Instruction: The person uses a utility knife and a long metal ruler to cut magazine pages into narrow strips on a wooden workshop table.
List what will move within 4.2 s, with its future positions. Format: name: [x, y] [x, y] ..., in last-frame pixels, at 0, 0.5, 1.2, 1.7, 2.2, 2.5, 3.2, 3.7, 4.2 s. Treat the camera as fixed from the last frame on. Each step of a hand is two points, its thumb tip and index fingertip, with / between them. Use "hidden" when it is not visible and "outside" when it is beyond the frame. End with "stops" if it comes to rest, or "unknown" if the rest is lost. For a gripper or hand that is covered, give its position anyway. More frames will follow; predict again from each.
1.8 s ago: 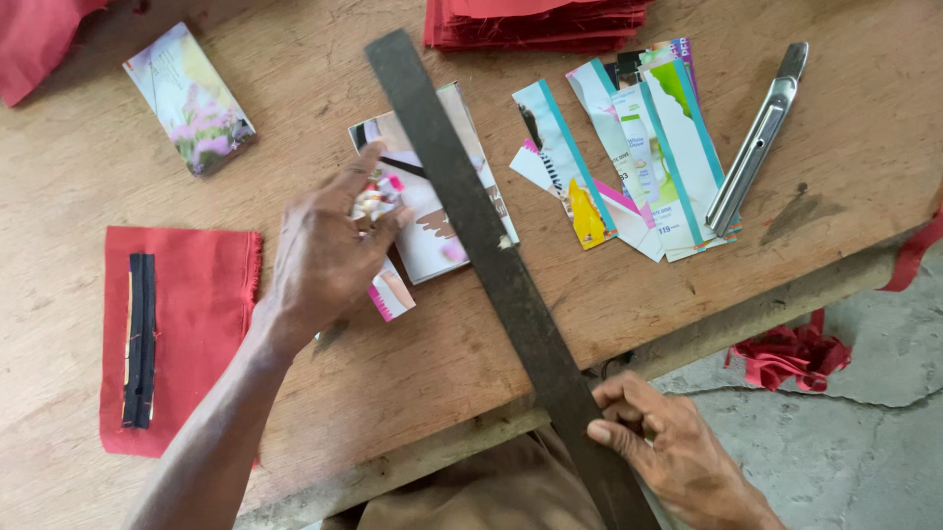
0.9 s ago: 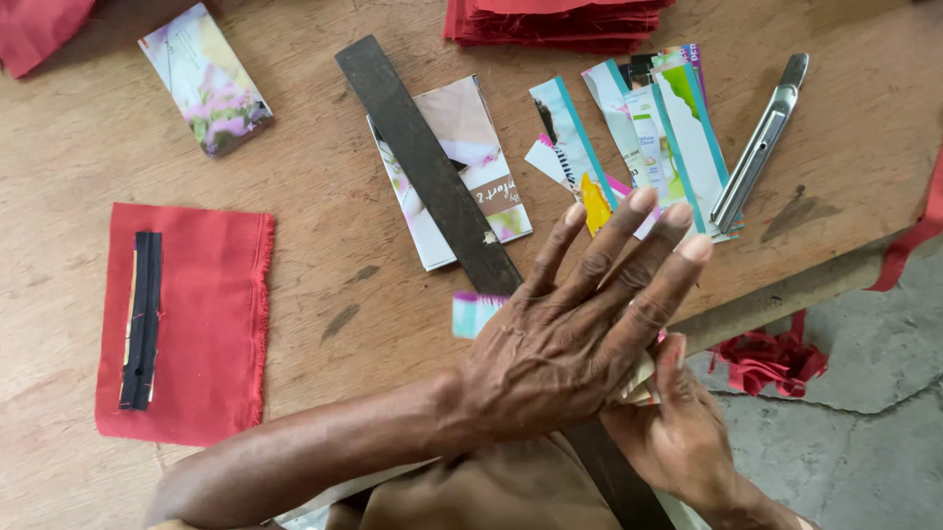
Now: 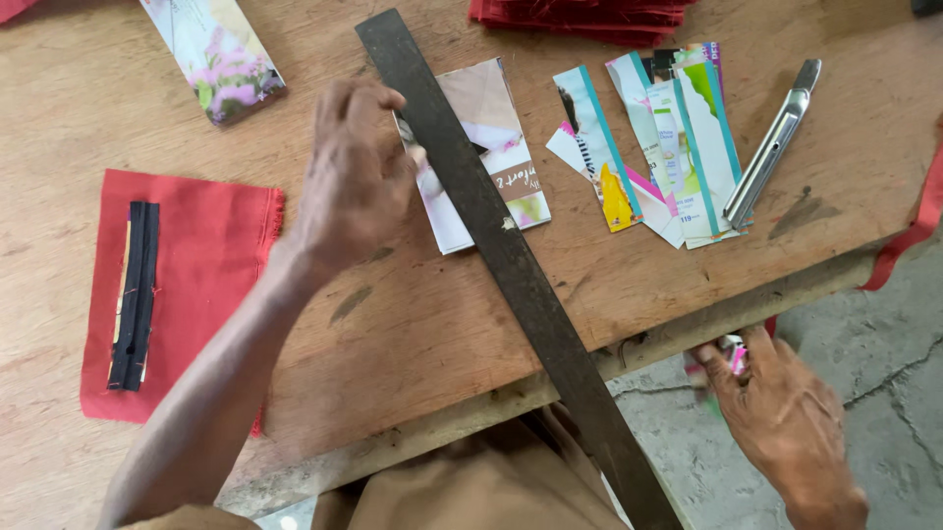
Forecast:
long dark metal ruler: [526, 287] [520, 285] [569, 186] [589, 161] stops
folded magazine pages: [474, 156] [465, 163] [400, 144] [441, 121] [433, 110] [427, 109] [416, 123] [377, 167] [465, 89]
left hand: [421, 158]/[401, 98] [436, 172]/[396, 96] [332, 135]/[332, 86] [353, 120]/[375, 78] [350, 116]/[369, 75] [349, 117]/[358, 68] [327, 85]/[373, 96] [262, 57]/[378, 88] [200, 111]/[317, 136]
right hand: [709, 357]/[741, 345] [583, 418]/[601, 374] [562, 318]/[595, 232] [453, 252]/[414, 221] [433, 244]/[399, 216] [438, 229]/[431, 171] [458, 172]/[471, 159] [494, 119]/[511, 86] [589, 24]/outside

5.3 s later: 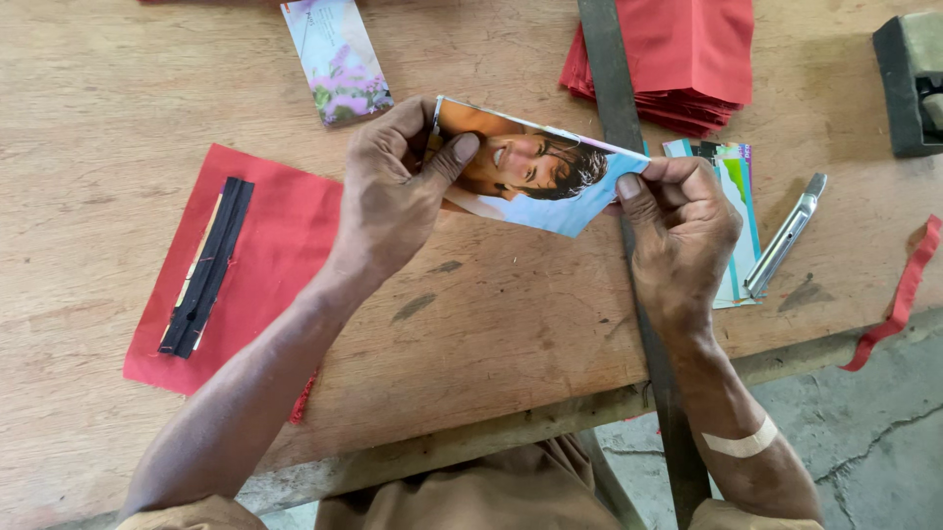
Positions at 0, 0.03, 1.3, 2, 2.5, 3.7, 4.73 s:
folded magazine pages: [533, 166] [533, 166] [462, 234] [486, 200] [483, 202] [477, 198] [473, 195]
left hand: [474, 136]/[484, 123] [470, 131]/[478, 124] [453, 181]/[437, 172] [491, 154]/[468, 146] [492, 196]/[483, 145] [512, 253]/[524, 176] [511, 251]/[519, 176]
right hand: [626, 177]/[637, 175] [624, 177]/[636, 176] [575, 254]/[578, 228] [505, 255]/[491, 216] [505, 257]/[491, 221] [645, 418]/[682, 387] [648, 414]/[680, 385]

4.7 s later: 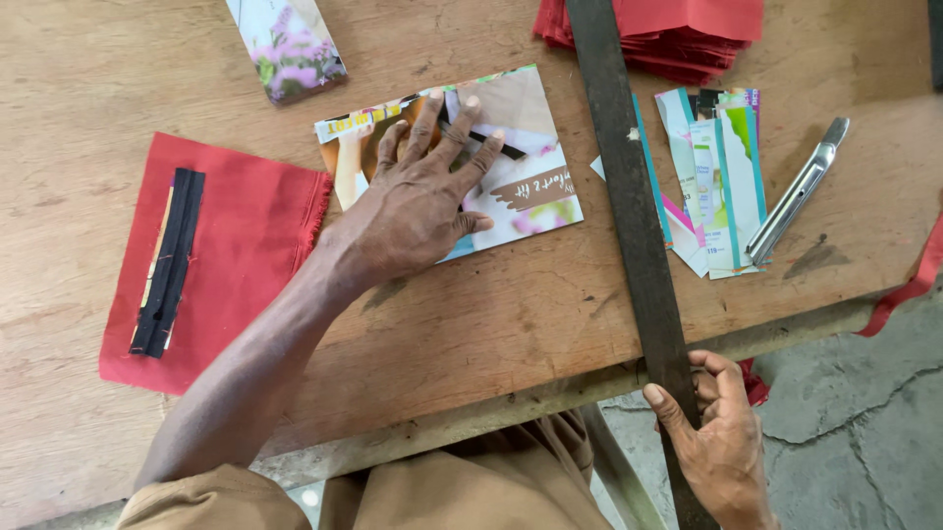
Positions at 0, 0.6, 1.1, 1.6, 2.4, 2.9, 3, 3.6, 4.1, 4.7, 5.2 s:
long dark metal ruler: [632, 206] [630, 208] [633, 213] [634, 209] [633, 211] [563, 251] [552, 257] [560, 260] [556, 261] stops
left hand: [495, 229]/[501, 141] [498, 226]/[498, 152] [495, 228]/[497, 155] [496, 233]/[495, 157] [494, 231]/[496, 153] [499, 236]/[498, 111] [493, 232]/[511, 121] [479, 242]/[525, 152] [488, 241]/[530, 154] [469, 244]/[525, 145] [465, 167]/[476, 82]
right hand: [651, 389]/[689, 357] [652, 389]/[692, 357] [653, 392]/[691, 359] [653, 391]/[691, 358] [654, 391]/[692, 360] [605, 443]/[633, 407] [608, 440]/[622, 414] [625, 414]/[615, 402] [613, 421]/[615, 387] stops

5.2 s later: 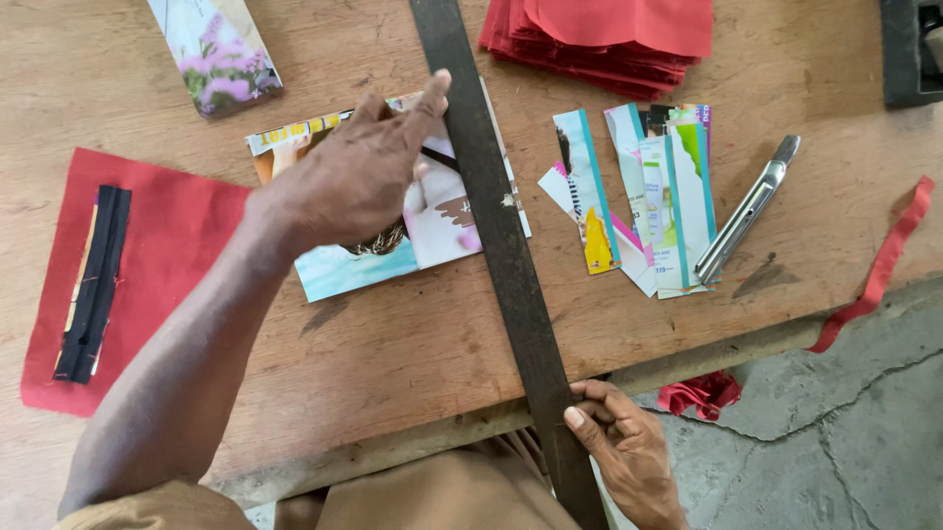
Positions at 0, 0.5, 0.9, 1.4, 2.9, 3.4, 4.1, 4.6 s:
folded magazine pages: [390, 191] [390, 191] [388, 200] [390, 187] [326, 198] [321, 196] [330, 200] [321, 201]
silver utility knife: [748, 209] [748, 209] [748, 209] [748, 209] [443, 110] [475, 203] [468, 124] [430, 95]
left hand: [421, 168]/[431, 79] [387, 97]/[398, 93] [484, 214]/[461, 125] [508, 246]/[467, 125] [485, 248]/[445, 102] [483, 243]/[439, 111] [489, 246]/[447, 106] [486, 250]/[444, 105]
right hand: [573, 416]/[572, 391] [577, 410]/[579, 384] [577, 415]/[577, 390] [734, 273]/[741, 289] [462, 121]/[473, 106] [508, 231]/[510, 214] [486, 135]/[486, 110] [450, 106]/[455, 94]

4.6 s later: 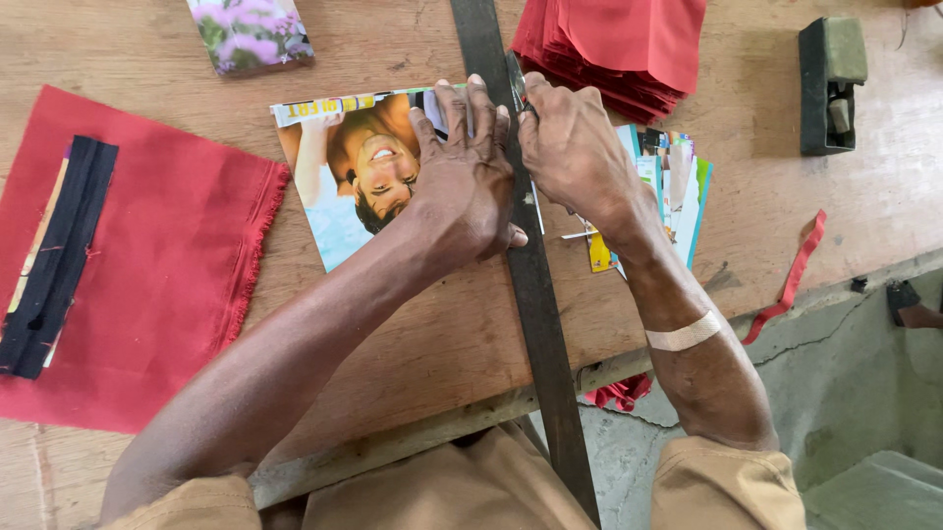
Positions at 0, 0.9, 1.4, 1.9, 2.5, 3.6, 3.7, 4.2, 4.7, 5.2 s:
silver utility knife: [522, 96] [575, 276] [547, 93] [525, 99] [557, 272] [557, 111] [549, 112] [540, 160] [509, 363] [515, 360]
thin curled paper sliver: [581, 234] [581, 234] [581, 234] [581, 234] [581, 234] [581, 234] [581, 234] [581, 234] [581, 234] [639, 224]
left hand: [518, 247]/[496, 106] [514, 244]/[491, 102] [526, 250]/[498, 89] [513, 253]/[503, 107] [517, 244]/[477, 109] [522, 250]/[492, 91] [522, 250]/[496, 90] [516, 250]/[486, 92] [524, 242]/[491, 86] [527, 243]/[499, 94]
right hand: [525, 110]/[524, 100] [591, 299]/[580, 243] [551, 104]/[545, 91] [529, 119]/[530, 97] [566, 294]/[569, 264] [554, 116]/[551, 104] [546, 116]/[539, 98] [556, 174]/[557, 170] [552, 409]/[527, 353] [601, 209]/[596, 200]

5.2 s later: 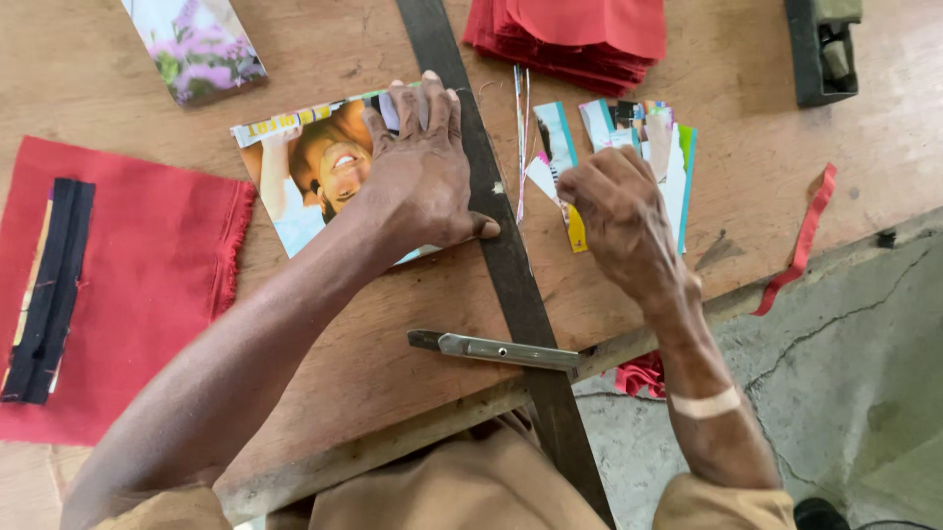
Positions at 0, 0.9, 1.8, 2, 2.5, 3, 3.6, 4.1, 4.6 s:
folded magazine pages: [368, 181] [372, 183] [382, 189] [381, 187] [377, 188] [384, 185] [402, 173] stops
left hand: [492, 233]/[442, 87] [499, 229]/[445, 91] [506, 240]/[457, 97] [502, 242]/[458, 100] [502, 232]/[448, 96] [506, 232]/[453, 93] stops
right hand: [563, 188]/[555, 179] [656, 395]/[640, 378] [568, 171]/[541, 137] [520, 124]/[493, 74] [640, 374]/[580, 318] [638, 331]/[612, 309] [664, 302]/[660, 275] [601, 321]/[593, 283] [619, 219]/[646, 179]

